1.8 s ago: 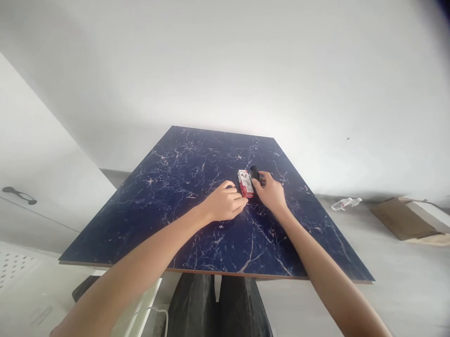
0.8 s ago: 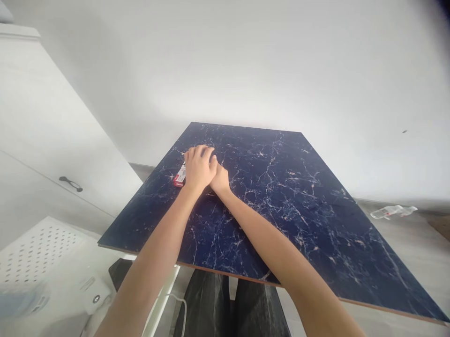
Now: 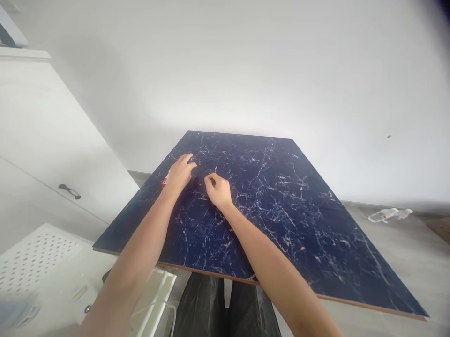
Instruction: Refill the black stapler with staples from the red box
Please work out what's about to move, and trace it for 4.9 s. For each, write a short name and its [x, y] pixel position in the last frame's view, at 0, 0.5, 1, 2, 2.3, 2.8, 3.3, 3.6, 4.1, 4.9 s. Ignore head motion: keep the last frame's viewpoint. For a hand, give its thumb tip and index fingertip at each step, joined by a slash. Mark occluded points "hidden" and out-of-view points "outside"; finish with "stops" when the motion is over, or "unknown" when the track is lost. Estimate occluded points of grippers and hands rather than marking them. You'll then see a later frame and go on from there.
black stapler: hidden hidden hidden [201, 175] [197, 172] [188, 165] [184, 174] [184, 175] [184, 171] [184, 171]
left hand: [189, 168]/[197, 167] [192, 166]/[193, 161] [189, 169]/[193, 166] [199, 178]/[199, 171] [197, 175]/[193, 168] [189, 163]/[187, 156] [200, 156]/[198, 161] [196, 152]/[195, 163] [209, 170]/[212, 168] [172, 170]/[173, 169]

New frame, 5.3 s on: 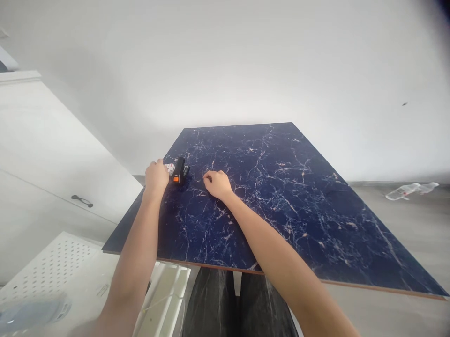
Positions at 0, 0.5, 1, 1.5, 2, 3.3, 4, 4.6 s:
black stapler: [179, 170] [179, 170] [179, 170] [195, 175] [209, 185] [219, 192] [228, 181] [229, 182]
red staple box: [178, 181] [189, 177] [201, 173] [208, 176] [225, 189] [236, 204] stops
small white printed box: [169, 169] [167, 169] [167, 166] hidden hidden [217, 183] [222, 173] [222, 173]
left hand: [166, 165]/[166, 163] [199, 165]/[202, 162] [167, 160]/[169, 161] [197, 169]/[197, 164] [210, 176]/[213, 168] [210, 180]/[213, 183] [213, 179]/[217, 180] [214, 179]/[215, 176]
right hand: [208, 179]/[203, 180] [207, 178]/[204, 175] [208, 178]/[205, 173] [218, 163]/[215, 163] [229, 171]/[224, 172] [228, 196]/[228, 190] [239, 190]/[236, 175] [249, 182]/[243, 171]

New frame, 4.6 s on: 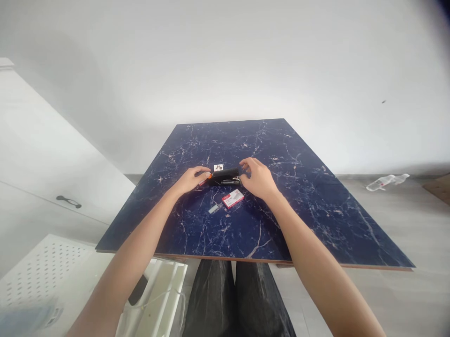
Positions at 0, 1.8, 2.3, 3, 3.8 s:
strip of staples: [213, 209] hidden [262, 159] [242, 173] [244, 177]

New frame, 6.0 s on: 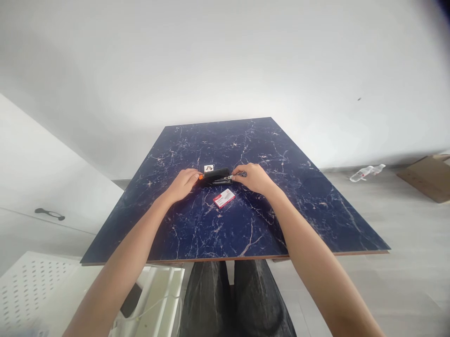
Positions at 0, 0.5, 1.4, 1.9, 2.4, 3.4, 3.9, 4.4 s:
left hand: [197, 174]/[203, 175] [197, 174]/[204, 176] [204, 187]/[203, 178] stops
right hand: [234, 176]/[232, 175] [234, 177]/[233, 179] [241, 183]/[243, 186] [234, 185]/[239, 186] [225, 179]/[233, 187] [227, 177]/[229, 184] [224, 182]/[229, 186] [225, 185]/[229, 187]

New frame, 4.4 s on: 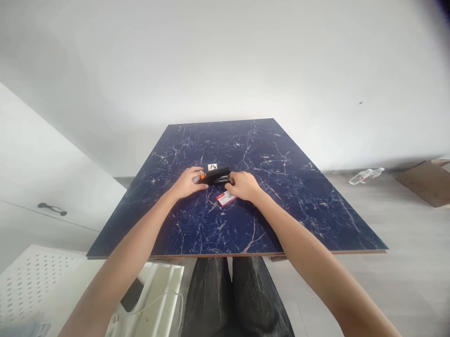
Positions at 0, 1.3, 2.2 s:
black stapler: [216, 175] [225, 171] [225, 171]
left hand: [209, 186]/[206, 177] [207, 188]/[210, 176] [218, 203]/[222, 185]
right hand: [229, 183]/[232, 185] [228, 187]/[237, 187] [229, 210]/[227, 201]

